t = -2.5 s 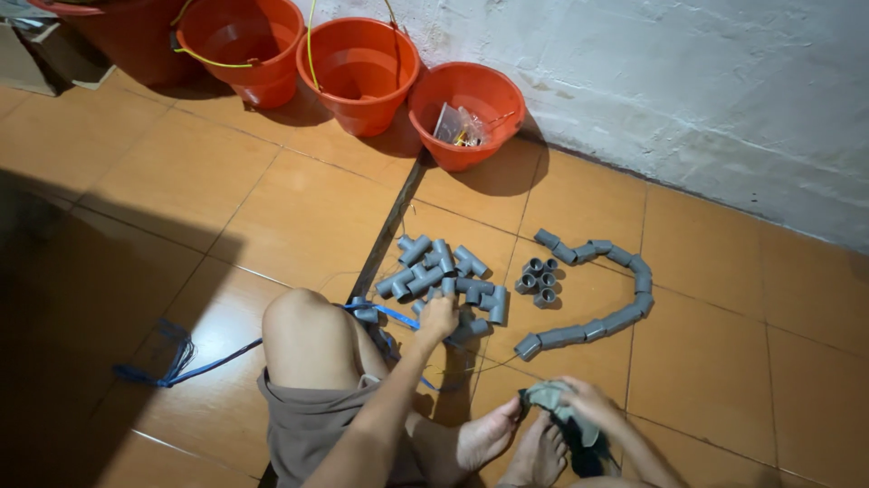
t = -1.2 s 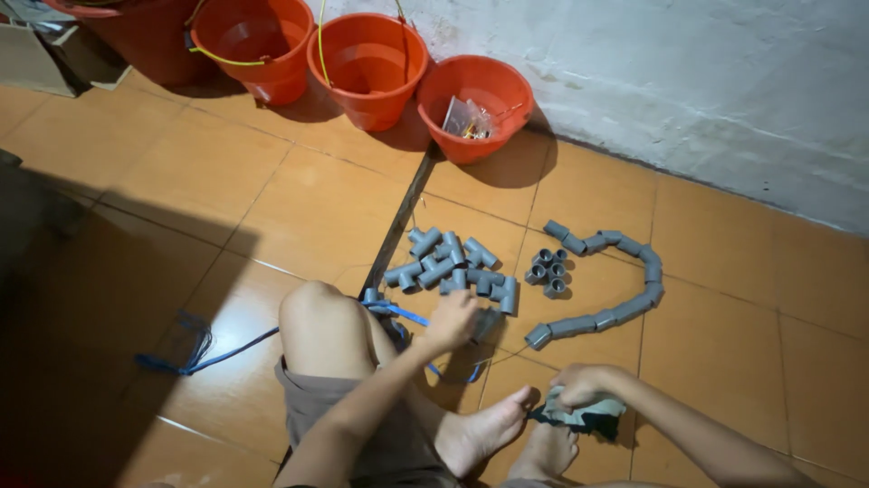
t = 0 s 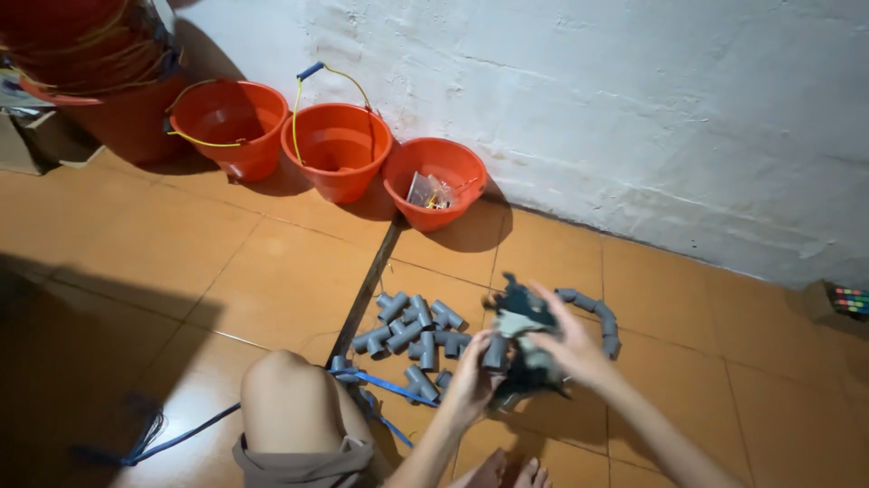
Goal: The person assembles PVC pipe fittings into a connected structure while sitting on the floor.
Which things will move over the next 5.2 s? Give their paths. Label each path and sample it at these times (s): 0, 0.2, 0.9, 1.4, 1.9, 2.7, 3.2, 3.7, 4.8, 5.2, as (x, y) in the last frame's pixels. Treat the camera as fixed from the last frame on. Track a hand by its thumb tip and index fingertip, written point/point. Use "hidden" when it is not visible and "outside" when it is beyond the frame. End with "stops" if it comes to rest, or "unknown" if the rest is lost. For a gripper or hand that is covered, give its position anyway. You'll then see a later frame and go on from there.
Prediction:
green and grey cloth rag: (527, 339) (466, 341) (519, 369) (489, 377) (456, 367) (472, 382) (483, 382) (519, 351) (493, 398) (482, 391)
grey PVC tee fitting: (496, 352) (493, 356) (484, 370) hidden hidden hidden hidden (505, 383) hidden hidden
left hand: (486, 343)/(498, 332) (494, 349)/(507, 339) (471, 351)/(493, 350) (475, 366)/(498, 360) (444, 353)/(459, 343) (461, 353)/(490, 357) (463, 358)/(489, 362) (487, 367)/(509, 362) (476, 373)/(498, 374) (465, 371)/(487, 361)
right hand: (529, 341)/(532, 281) (478, 355)/(463, 319) (527, 347)/(513, 306) (484, 375)/(475, 366) (468, 380)/(440, 360) (486, 391)/(463, 366) (493, 390)/(475, 365) (528, 361)/(519, 327) (510, 396)/(480, 375) (504, 401)/(468, 368)

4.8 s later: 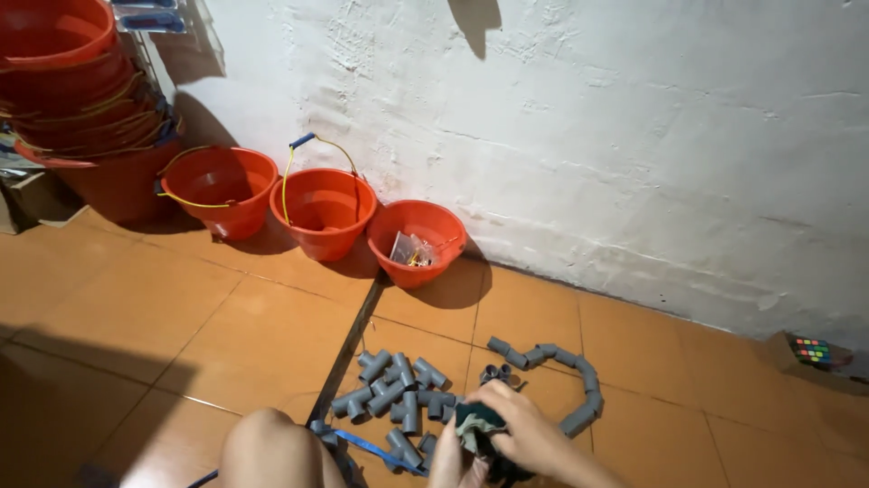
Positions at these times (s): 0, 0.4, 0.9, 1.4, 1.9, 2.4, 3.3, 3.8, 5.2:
green and grey cloth rag: (479, 430) (469, 424) (470, 449) (516, 400) (487, 424) (472, 443) (466, 453) (510, 410) (462, 435)
left hand: (461, 407)/(482, 406) (450, 405)/(471, 394) (462, 412)/(481, 406) (470, 407)/(485, 397) (474, 412)/(497, 416) (463, 412)/(479, 413) (452, 405)/(476, 407) (461, 412)/(481, 407) (457, 413)/(476, 411)
right hand: (496, 427)/(466, 408) (490, 432)/(454, 400) (487, 451)/(460, 432) (535, 411)/(511, 377) (512, 427)/(488, 387) (483, 453)/(457, 426) (493, 463)/(452, 430) (515, 407)/(511, 380) (473, 449)/(455, 419)

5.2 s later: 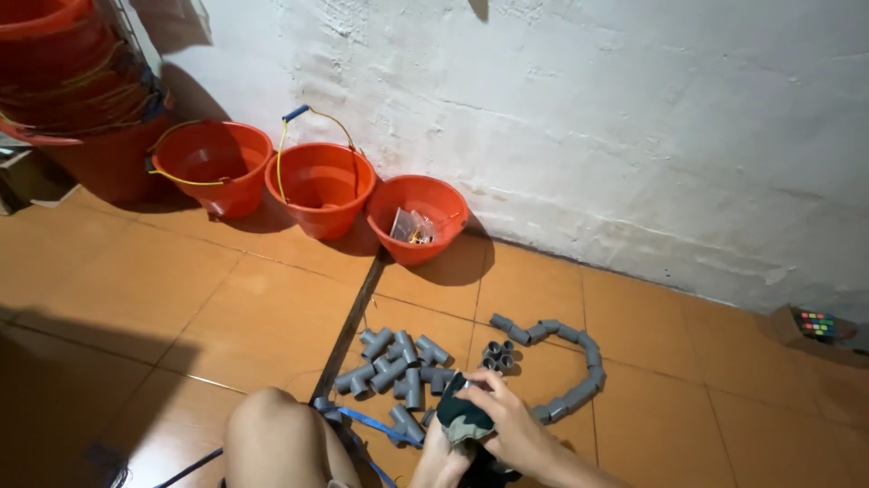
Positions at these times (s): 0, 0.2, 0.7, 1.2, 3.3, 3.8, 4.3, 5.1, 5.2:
green and grey cloth rag: (464, 418) (479, 410) (473, 423) (510, 382) (483, 403) (513, 382) (475, 404) (481, 416) (487, 411)
right hand: (475, 431)/(457, 402) (500, 420)/(474, 377) (488, 433)/(466, 398) (525, 385)/(513, 345) (513, 415)/(481, 379) (525, 398)/(504, 356) (505, 417)/(467, 383) (505, 424)/(471, 394) (504, 414)/(475, 385)

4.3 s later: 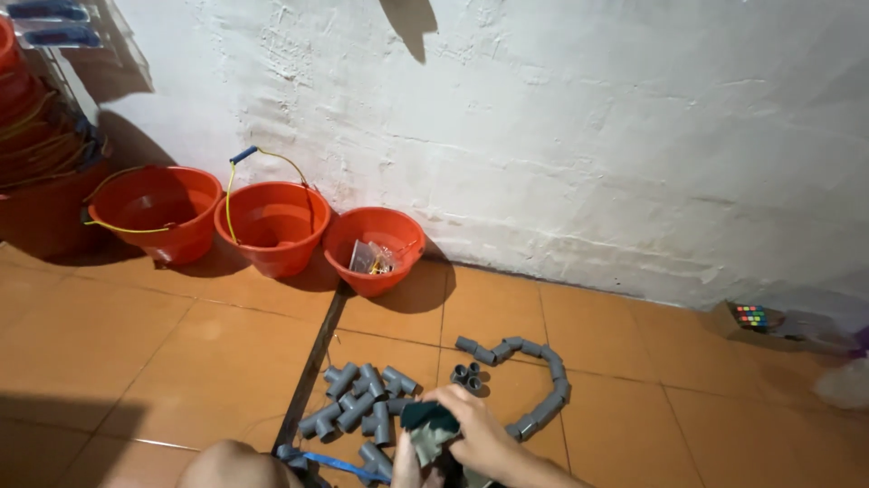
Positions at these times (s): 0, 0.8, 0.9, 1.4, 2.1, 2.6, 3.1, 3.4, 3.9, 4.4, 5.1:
green and grey cloth rag: (430, 428) (438, 440) (444, 434) (454, 409) (453, 423) (434, 442) (472, 408) (440, 445) (474, 399) (434, 434) (444, 435)
grey PVC tee fitting: hidden hidden hidden (429, 427) hidden hidden (435, 429) (440, 429) (448, 431) hidden hidden
right hand: (461, 438)/(421, 408) (462, 444)/(427, 419) (461, 434)/(431, 409) (464, 417)/(451, 387) (475, 430)/(448, 388) (453, 450)/(425, 420) (484, 416)/(467, 372) (455, 447)/(426, 416) (495, 411)/(477, 367) (455, 438)/(429, 406) (454, 441)/(435, 414)

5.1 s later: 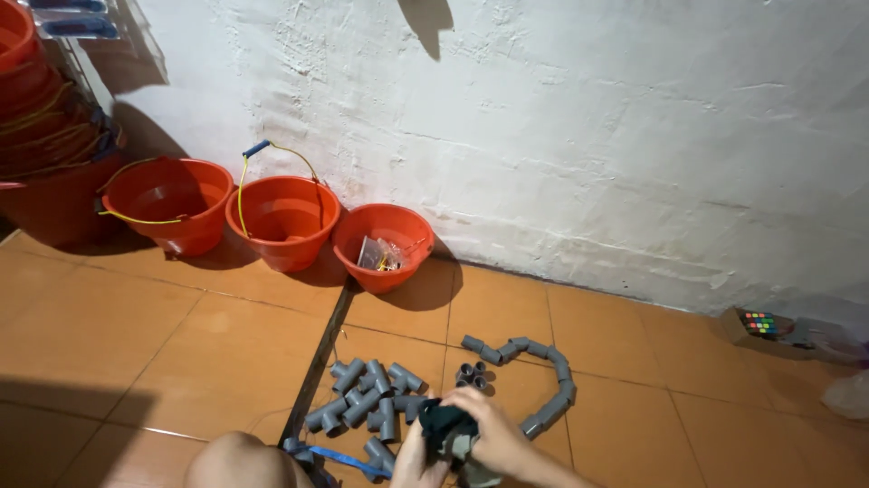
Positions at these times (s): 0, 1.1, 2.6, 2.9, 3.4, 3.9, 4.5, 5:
left hand: (430, 406)/(446, 404) (421, 410)/(449, 416) (432, 430)/(446, 426) (409, 418)/(434, 417) (420, 418)/(441, 415) (424, 425)/(445, 423) (417, 424)/(436, 421) (420, 424)/(443, 423)
right hand: (460, 439)/(442, 412) (462, 423)/(439, 397) (454, 424)/(443, 384) (456, 434)/(438, 404) (475, 426)/(448, 389) (469, 433)/(444, 387) (456, 440)/(429, 412) (464, 436)/(447, 405)

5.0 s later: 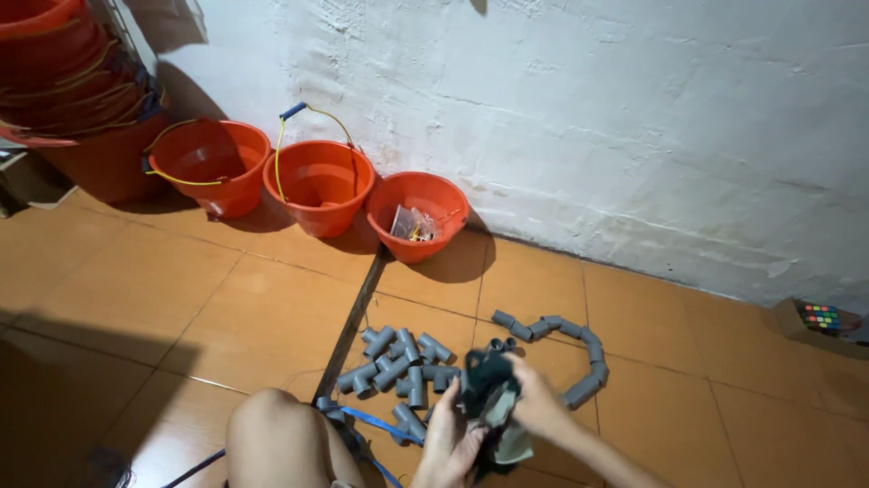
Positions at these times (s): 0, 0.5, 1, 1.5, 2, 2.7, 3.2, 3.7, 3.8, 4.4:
green and grey cloth rag: (494, 401) (482, 402) (477, 407) (479, 408) (503, 393) (499, 386) (493, 388) (472, 387) (467, 389) (491, 415)
grey PVC tee fitting: hidden hidden hidden hidden (467, 397) (462, 377) hidden hidden hidden (448, 421)
left hand: (455, 383)/(478, 384) (461, 386)/(478, 380) (458, 392)/(475, 390) (456, 394)/(473, 388) (451, 379)/(477, 377) (450, 365)/(473, 364) (464, 371)/(483, 364) (450, 374)/(454, 364) (447, 369)/(451, 361) (450, 364)/(456, 373)
right hand: (500, 398)/(484, 367) (497, 393)/(482, 350) (493, 403)/(472, 367) (492, 413)/(474, 380) (505, 394)/(493, 366) (504, 383)/(483, 349) (499, 371)/(490, 337) (491, 391)/(470, 362) (490, 404)/(470, 377) (491, 401)/(488, 401)

